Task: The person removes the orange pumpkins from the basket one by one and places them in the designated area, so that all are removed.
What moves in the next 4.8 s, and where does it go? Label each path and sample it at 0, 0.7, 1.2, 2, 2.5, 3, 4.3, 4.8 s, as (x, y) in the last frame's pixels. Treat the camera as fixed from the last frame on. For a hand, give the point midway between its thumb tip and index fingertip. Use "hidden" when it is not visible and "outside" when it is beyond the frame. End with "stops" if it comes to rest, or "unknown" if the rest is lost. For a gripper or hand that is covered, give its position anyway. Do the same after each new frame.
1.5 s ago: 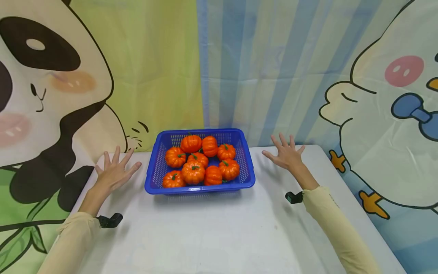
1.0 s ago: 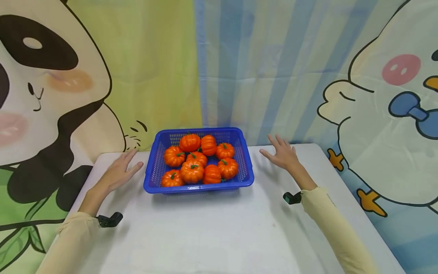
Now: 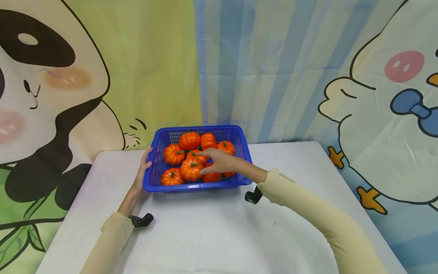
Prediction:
small orange pumpkin: (192, 170) (191, 170) (192, 171) (207, 170) (231, 174) (251, 175) (259, 151) (258, 150)
right hand: (196, 165) (187, 169) (186, 171) (201, 168) (226, 171) (248, 173) (258, 148) (258, 149)

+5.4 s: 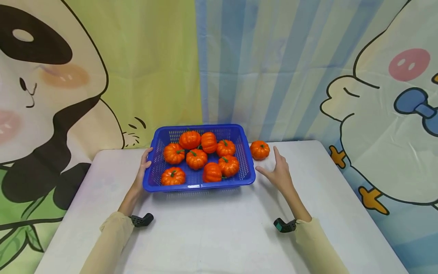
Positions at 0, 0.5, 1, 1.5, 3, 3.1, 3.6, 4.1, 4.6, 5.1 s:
small orange pumpkin: (190, 140) (190, 140) (190, 140) (190, 140) (189, 141) (189, 141) (189, 141) (186, 141) (198, 145) (213, 157)
right hand: (265, 157) (264, 168) (256, 176) (251, 177) (186, 130) (185, 131) (183, 140) (181, 140) (196, 141) (212, 157)

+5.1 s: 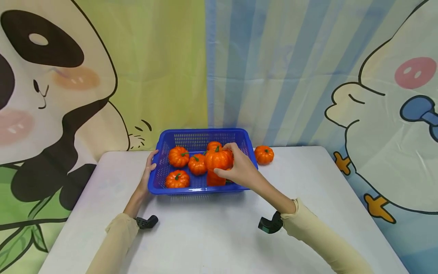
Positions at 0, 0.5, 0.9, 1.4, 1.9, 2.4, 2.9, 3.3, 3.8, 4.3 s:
small orange pumpkin: (218, 161) (238, 167) (261, 166) (284, 162) (286, 154) stops
right hand: (217, 160) (238, 169) (260, 165) (284, 163) (286, 154) (288, 153) (287, 154) (274, 168) (257, 180) (240, 184)

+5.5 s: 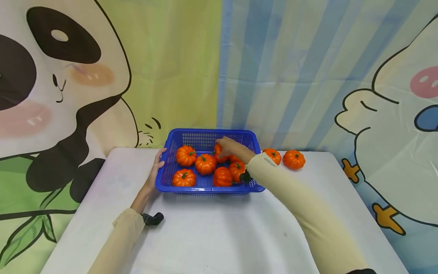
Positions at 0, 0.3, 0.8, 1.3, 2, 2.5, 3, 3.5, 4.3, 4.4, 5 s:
small orange pumpkin: (221, 152) (222, 153) (221, 151) (249, 164) (294, 170) (311, 171) (319, 161) stops
right hand: (215, 149) (215, 151) (216, 150) (247, 161) (296, 169) (311, 171) (322, 161) (322, 156) (290, 183) (286, 185) (266, 189)

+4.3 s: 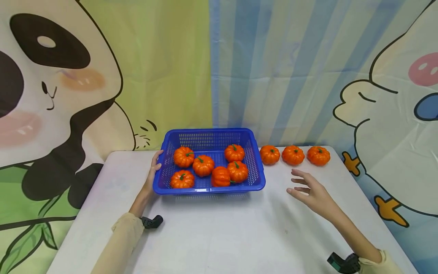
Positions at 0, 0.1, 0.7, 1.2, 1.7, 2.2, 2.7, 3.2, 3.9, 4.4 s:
small orange pumpkin: (220, 177) (220, 177) (220, 177) (220, 177) (218, 176) (231, 171) (284, 155) (290, 159) stops
right hand: (288, 181) (285, 182) (264, 187) (226, 176) (211, 177) (225, 167) (282, 153) (291, 158) (285, 160) (282, 159)

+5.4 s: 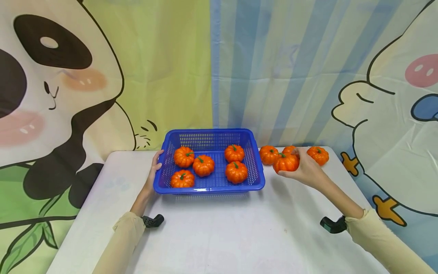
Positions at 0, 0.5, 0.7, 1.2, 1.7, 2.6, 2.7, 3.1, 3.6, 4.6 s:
small orange pumpkin: (286, 164) (278, 174) (274, 176) stops
small orange pumpkin: (203, 165) (203, 165) (203, 165) (203, 165) (203, 165) (203, 165) (203, 165) (203, 166) (203, 166) (244, 179)
right hand: (286, 162) (278, 174) (273, 176) (275, 169) (263, 173) (209, 167) (205, 165) (198, 164) (198, 164) (243, 178)

